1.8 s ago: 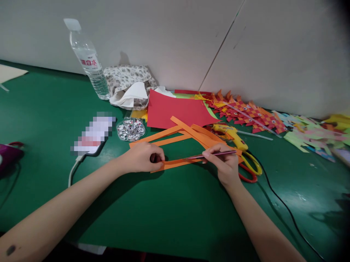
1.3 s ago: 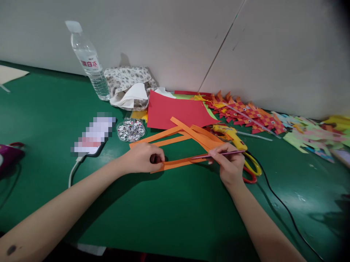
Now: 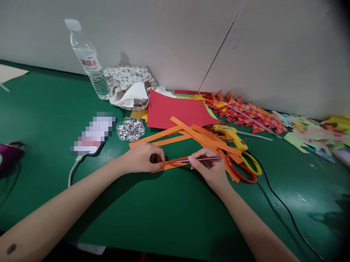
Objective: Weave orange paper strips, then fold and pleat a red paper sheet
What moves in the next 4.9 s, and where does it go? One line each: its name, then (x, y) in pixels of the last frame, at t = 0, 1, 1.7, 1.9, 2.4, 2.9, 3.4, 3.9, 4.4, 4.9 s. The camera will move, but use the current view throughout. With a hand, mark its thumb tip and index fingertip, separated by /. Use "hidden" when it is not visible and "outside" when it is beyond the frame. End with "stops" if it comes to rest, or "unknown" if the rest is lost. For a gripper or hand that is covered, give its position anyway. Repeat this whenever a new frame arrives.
pink metal tweezers: (197, 160) (194, 160) (210, 156) (202, 159) (206, 158) (197, 159) (206, 155) (199, 158) (193, 162) (203, 156)
right hand: (190, 158)/(194, 161) (187, 160)/(191, 163) (201, 153)/(206, 157) (194, 158)/(197, 161) (198, 155)/(203, 159) (190, 157)/(194, 160) (198, 153)/(203, 157) (192, 157)/(196, 160) (186, 161)/(188, 163) (194, 153)/(198, 158)

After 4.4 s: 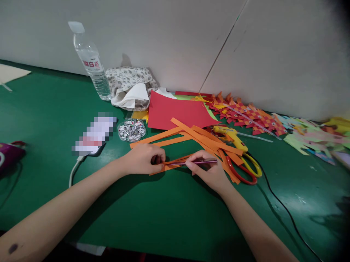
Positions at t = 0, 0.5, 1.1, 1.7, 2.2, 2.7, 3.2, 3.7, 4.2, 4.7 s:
pink metal tweezers: (194, 163) (203, 157) (194, 161) (208, 158) (211, 157) (201, 159) (195, 159) (210, 157) (193, 161) (197, 161)
right hand: (187, 162)/(189, 164) (195, 154)/(199, 159) (187, 160)/(190, 163) (200, 155)/(204, 159) (203, 153)/(207, 159) (193, 155)/(198, 161) (188, 157)/(193, 163) (202, 153)/(207, 160) (186, 161)/(189, 164) (189, 160)/(194, 165)

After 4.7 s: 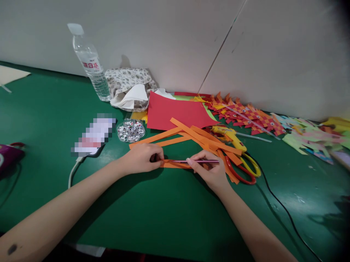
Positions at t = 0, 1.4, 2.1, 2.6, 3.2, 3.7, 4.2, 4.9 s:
pink metal tweezers: (195, 162) (192, 162) (204, 160) (191, 163) (201, 161) (200, 162) (188, 164) (189, 166)
right hand: (188, 160)/(193, 165) (184, 162)/(188, 165) (196, 156)/(201, 162) (184, 162)/(188, 166) (193, 159)/(197, 164) (192, 160)/(197, 165) (181, 163)/(185, 167) (182, 165)/(186, 167)

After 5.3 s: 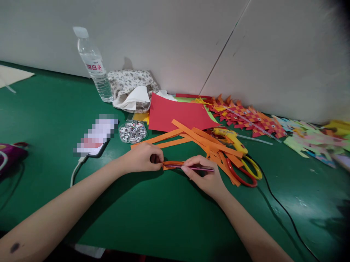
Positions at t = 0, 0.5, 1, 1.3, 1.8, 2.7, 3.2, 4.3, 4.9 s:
pink metal tweezers: (191, 168) (193, 168) (194, 168) (195, 167) (192, 169) (200, 167) (199, 171) (194, 171) (190, 171)
right hand: (184, 167)/(188, 170) (186, 166)/(190, 169) (186, 167)/(190, 169) (188, 165)/(191, 168) (185, 167)/(189, 170) (192, 165)/(196, 168) (190, 169)/(194, 173) (187, 170)/(191, 173) (182, 171)/(184, 172)

